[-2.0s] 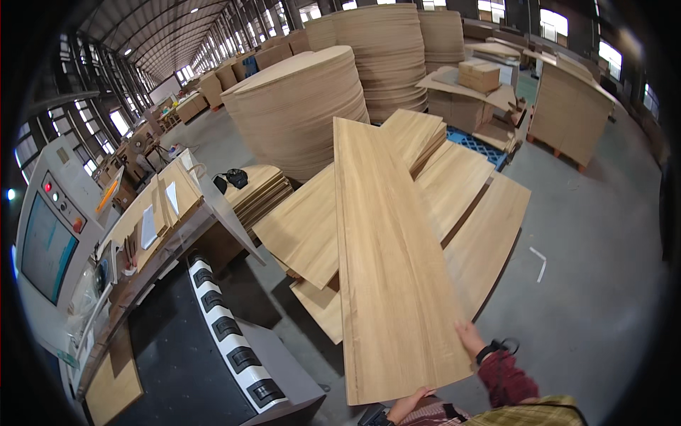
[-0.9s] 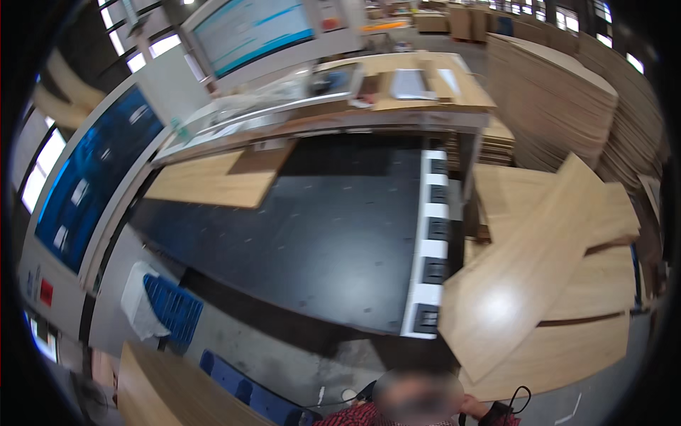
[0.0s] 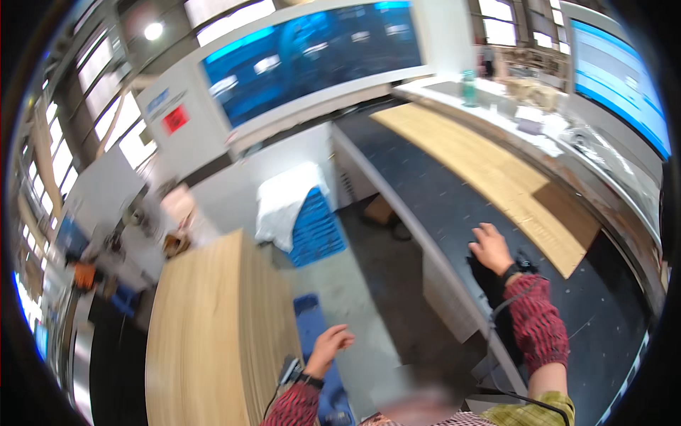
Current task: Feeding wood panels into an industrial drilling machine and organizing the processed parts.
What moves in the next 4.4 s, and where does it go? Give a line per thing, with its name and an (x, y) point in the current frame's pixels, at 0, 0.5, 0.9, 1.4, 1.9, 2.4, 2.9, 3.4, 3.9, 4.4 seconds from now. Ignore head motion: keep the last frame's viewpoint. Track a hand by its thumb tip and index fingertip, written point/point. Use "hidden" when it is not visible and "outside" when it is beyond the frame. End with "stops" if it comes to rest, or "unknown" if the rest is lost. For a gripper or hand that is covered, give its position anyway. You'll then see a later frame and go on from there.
drilled light wood panel: (492, 173) (496, 182) (499, 219) (500, 301) (474, 310) (476, 316) (477, 309) outside (214, 397) (222, 364)
left hand: (344, 332)/(347, 327) (375, 204)/(377, 199) (429, 178)/(431, 167) (458, 214)/(465, 203) (488, 221)/(494, 215) (514, 232)/(509, 229) (521, 234)/(517, 231) (514, 305)/(514, 292) outside (178, 402)/(187, 410)
right hand: (472, 248)/(476, 232) (477, 223)/(488, 209) (476, 287)/(493, 275) (448, 343)/(451, 335) (414, 361)/(429, 361) (410, 409)/(424, 405) (401, 410)/(414, 406) (296, 408)/(309, 419) (221, 337)/(225, 348) (244, 289)/(255, 300)

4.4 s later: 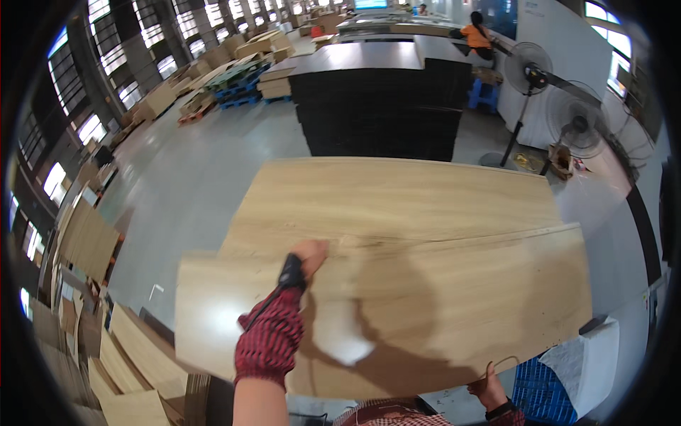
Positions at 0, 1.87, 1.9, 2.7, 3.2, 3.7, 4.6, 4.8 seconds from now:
long grooved light wood panel: (133, 411) (142, 418) (139, 412) (126, 405) (107, 396) (113, 416) outside hidden
left hand: (328, 244)/(321, 253) (181, 417)/(185, 415) (178, 415)/(182, 413) (207, 417)/(222, 424) (159, 405)/(164, 405) unknown
right hand: (492, 364)/(473, 372) (172, 387)/(174, 384) (171, 384)/(174, 381) (162, 362)/(171, 362) (138, 340)/(148, 341) (117, 376)/(127, 382) (130, 416)/(140, 423) (128, 421)/outside

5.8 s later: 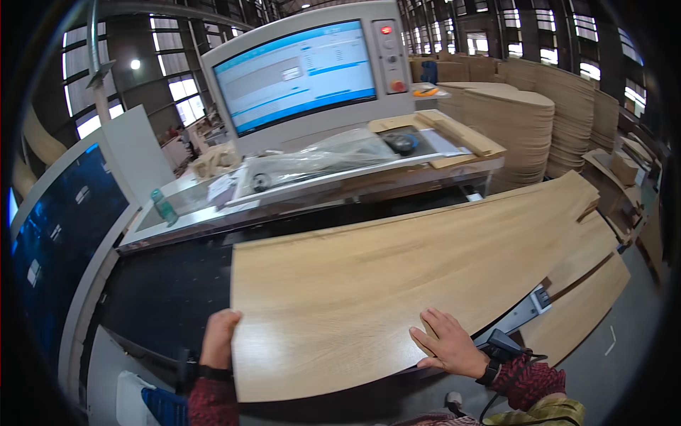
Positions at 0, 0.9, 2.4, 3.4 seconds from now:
long grooved light wood panel: (410, 277) (276, 282) (164, 273) (155, 271)
left hand: (239, 316)/(242, 323) (208, 345)/(198, 332) (158, 302)/(150, 292) (153, 300)/(151, 289)
right hand: (416, 366)/(413, 331) (221, 343)/(217, 322) (204, 309)/(201, 295) (186, 301)/(183, 288)

